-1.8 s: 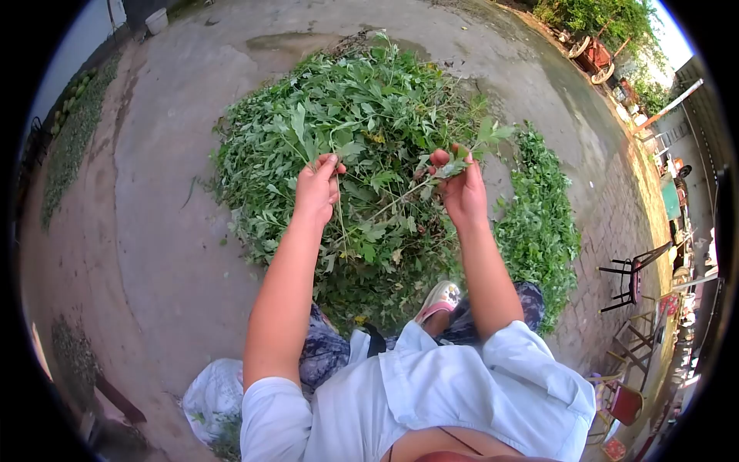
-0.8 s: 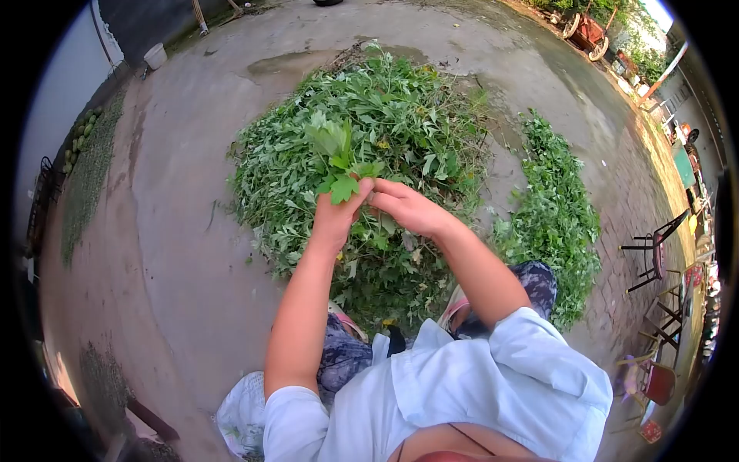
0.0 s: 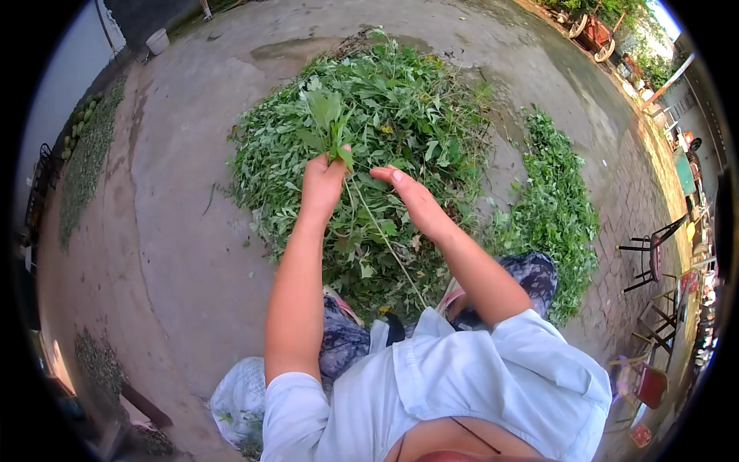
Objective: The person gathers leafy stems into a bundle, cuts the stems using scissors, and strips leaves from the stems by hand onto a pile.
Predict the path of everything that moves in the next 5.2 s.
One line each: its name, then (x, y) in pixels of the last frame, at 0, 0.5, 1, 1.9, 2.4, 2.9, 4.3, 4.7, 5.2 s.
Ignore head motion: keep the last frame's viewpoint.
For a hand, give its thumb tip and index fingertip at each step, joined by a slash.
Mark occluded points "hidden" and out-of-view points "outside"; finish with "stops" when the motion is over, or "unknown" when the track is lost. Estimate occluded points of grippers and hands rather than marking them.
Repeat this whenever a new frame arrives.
bundle of leafy green stems: (330, 136) (327, 146) (342, 134) (287, 137) (306, 132) (325, 137) (267, 159) (275, 166) (341, 179)
left hand: (344, 145)/(346, 166) (338, 142)/(361, 162) (356, 148)/(360, 170) (302, 153)/(308, 160) (324, 135)/(352, 150) (346, 139)/(360, 166) (288, 161)/(304, 171) (300, 175)/(312, 186) (373, 204)/(369, 201)
right hand: (390, 177)/(373, 173) (374, 177)/(372, 198) (377, 198)/(370, 216) (382, 173)/(381, 162) (390, 144)/(381, 150) (373, 188)/(372, 178) (410, 247)/(411, 247) (384, 248)/(381, 250) (385, 232)/(373, 230)

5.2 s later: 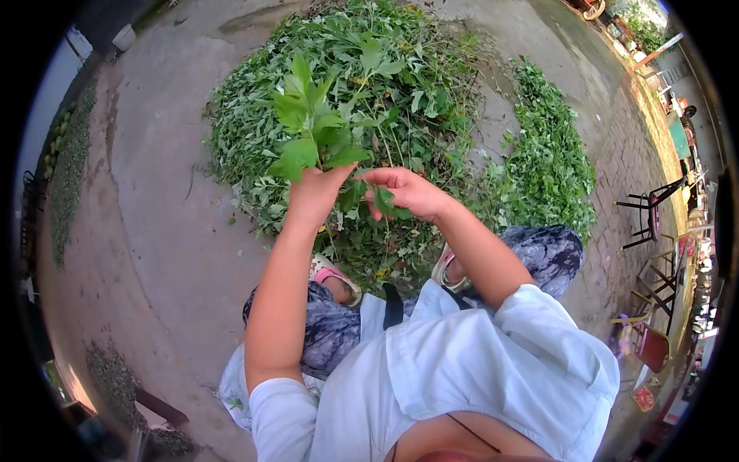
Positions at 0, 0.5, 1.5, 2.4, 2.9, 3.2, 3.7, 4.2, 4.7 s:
bundle of leafy green stems: (314, 136) (295, 133) (359, 152) (300, 157) (321, 124) (328, 126) (287, 133) (276, 155) (285, 161)
left hand: (353, 160)/(349, 158) (332, 149)/(331, 156) (380, 181)/(379, 168) (326, 165)/(343, 168) (349, 138)/(361, 145) (371, 135)/(367, 132) (329, 136)/(335, 140) (309, 147)/(320, 141) (317, 156)/(328, 153)
right hand: (369, 191)/(355, 190) (376, 194)/(370, 211) (401, 170)/(398, 188) (336, 112)/(334, 114) (459, 65)/(450, 67) (417, 124)/(413, 129) (546, 127)/(539, 122) (360, 116)/(359, 118) (378, 84)/(382, 73)

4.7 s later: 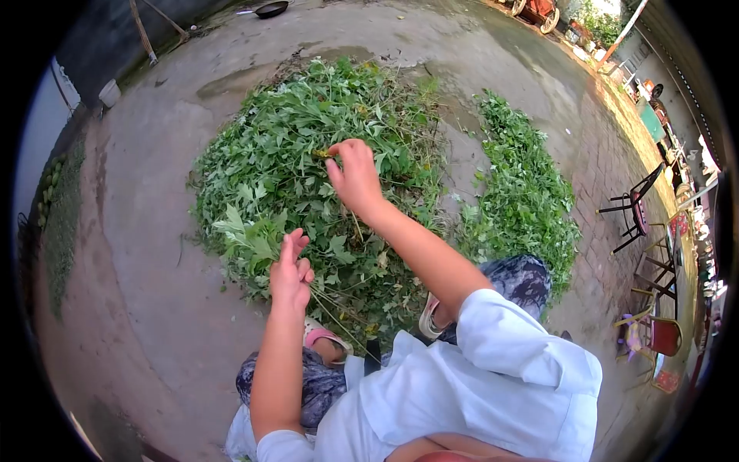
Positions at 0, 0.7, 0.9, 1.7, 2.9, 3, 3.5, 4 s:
bundle of leafy green stems: (259, 243) (288, 215) (302, 210) (301, 211) (247, 227) (273, 210) (260, 219) (255, 216)
broad-leaved green sprig: hidden (418, 102) (381, 152) (443, 139) (319, 214) (319, 214) (330, 248) (323, 253)
left hand: (285, 236)/(297, 231) (317, 217)/(329, 217) (337, 217)/(345, 214) (330, 225)/(332, 228) (258, 211)/(297, 204) (290, 215)/(321, 219) (279, 223)/(292, 245) (277, 220)/(285, 241)
right hand: (332, 163)/(335, 151) (425, 100)/(418, 105) (388, 137)/(373, 148) (447, 140)/(439, 149) (344, 250)/(336, 236) (340, 249)/(337, 239) (382, 256)/(385, 245) (438, 196)/(441, 176)

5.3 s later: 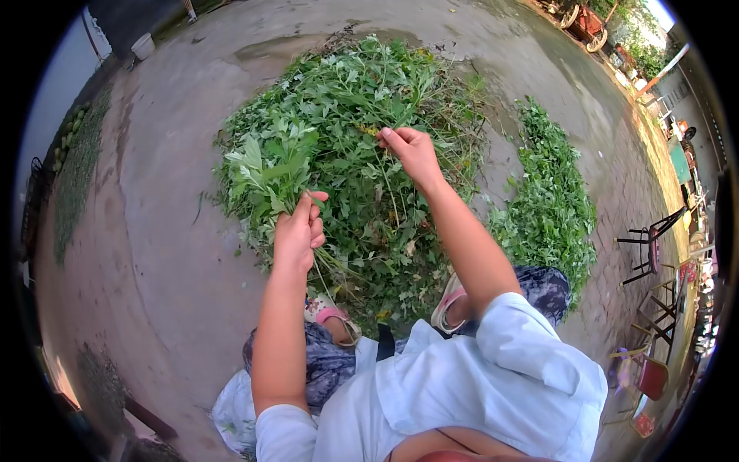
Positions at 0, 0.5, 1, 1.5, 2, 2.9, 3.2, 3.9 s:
bundle of leafy green stems: (277, 182) (298, 172) (298, 170) (291, 160) (283, 167) (282, 204) (310, 192) (259, 179)
left hand: (305, 192)/(321, 197) (334, 187)/(349, 192) (344, 195)/(347, 193) (299, 187)/(300, 197) (313, 181)/(316, 188) (294, 189)/(336, 192) (351, 197)/(362, 205) (283, 172)/(307, 177)
right hand: (385, 133)/(382, 144) (346, 164)/(354, 182) (354, 211)/(347, 204) (354, 271)/(360, 291) (402, 242)/(402, 228) (380, 207)/(365, 186) (364, 254)/(357, 227) (379, 159)/(388, 156)

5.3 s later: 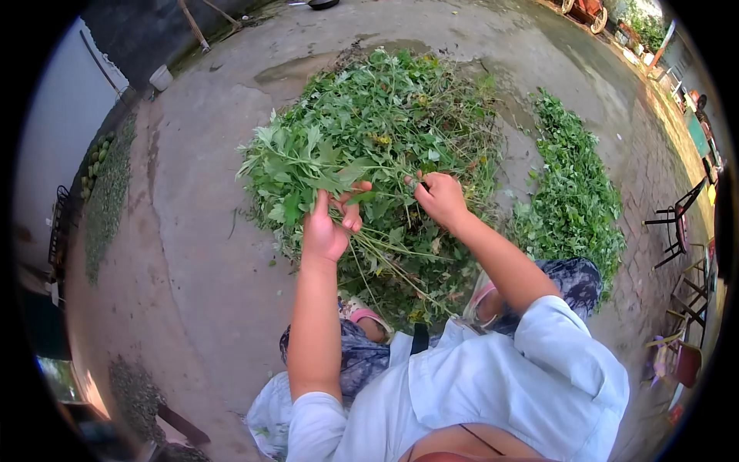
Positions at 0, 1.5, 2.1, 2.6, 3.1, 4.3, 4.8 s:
bundle of leafy green stems: (294, 187) (270, 199) (303, 203) (315, 198) (283, 197) (279, 196) (309, 175)
left hand: (321, 182)/(346, 172) (286, 195)/(299, 202) (314, 203)/(336, 204) (319, 208)/(335, 218) (292, 198)/(298, 219) (293, 197)/(316, 202) (297, 192)/(341, 188)
right hand: (412, 184)/(422, 188) (406, 233)/(388, 169) (362, 220)/(366, 216) (430, 213)/(430, 208) (445, 210)/(439, 173) (421, 274)/(415, 269) (342, 203)/(341, 193)

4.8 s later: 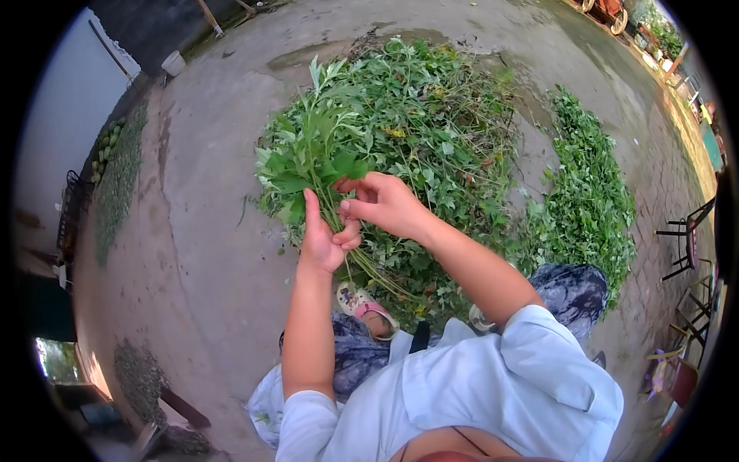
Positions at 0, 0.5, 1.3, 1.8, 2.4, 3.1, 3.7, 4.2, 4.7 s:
bundle of leafy green stems: (314, 171) (297, 186) (272, 185) (263, 182) (281, 180) (278, 176) (290, 179) stops
long stem with yellowed leaves: hidden hidden (382, 121) (340, 199) (333, 203) (338, 206) (341, 214) hidden hidden
long branching leafy stem: hidden hidden hidden hidden hidden hidden hidden (421, 95) (384, 151)
left hand: (300, 188)/(347, 185) (316, 196)/(346, 213) (306, 180)/(326, 170) (301, 182)/(312, 175) (317, 192)/(323, 192) (316, 186)/(324, 191) (318, 189)/(327, 195) (319, 183)/(325, 185) (307, 172)/(331, 163)
right hand: (347, 202)/(347, 191) (382, 172)/(376, 170) (449, 166)/(439, 160) (436, 229)/(429, 223) (410, 223)/(408, 183) (373, 226)/(369, 214) (382, 215)/(375, 209) (429, 128)/(434, 125) (457, 176)/(448, 182)

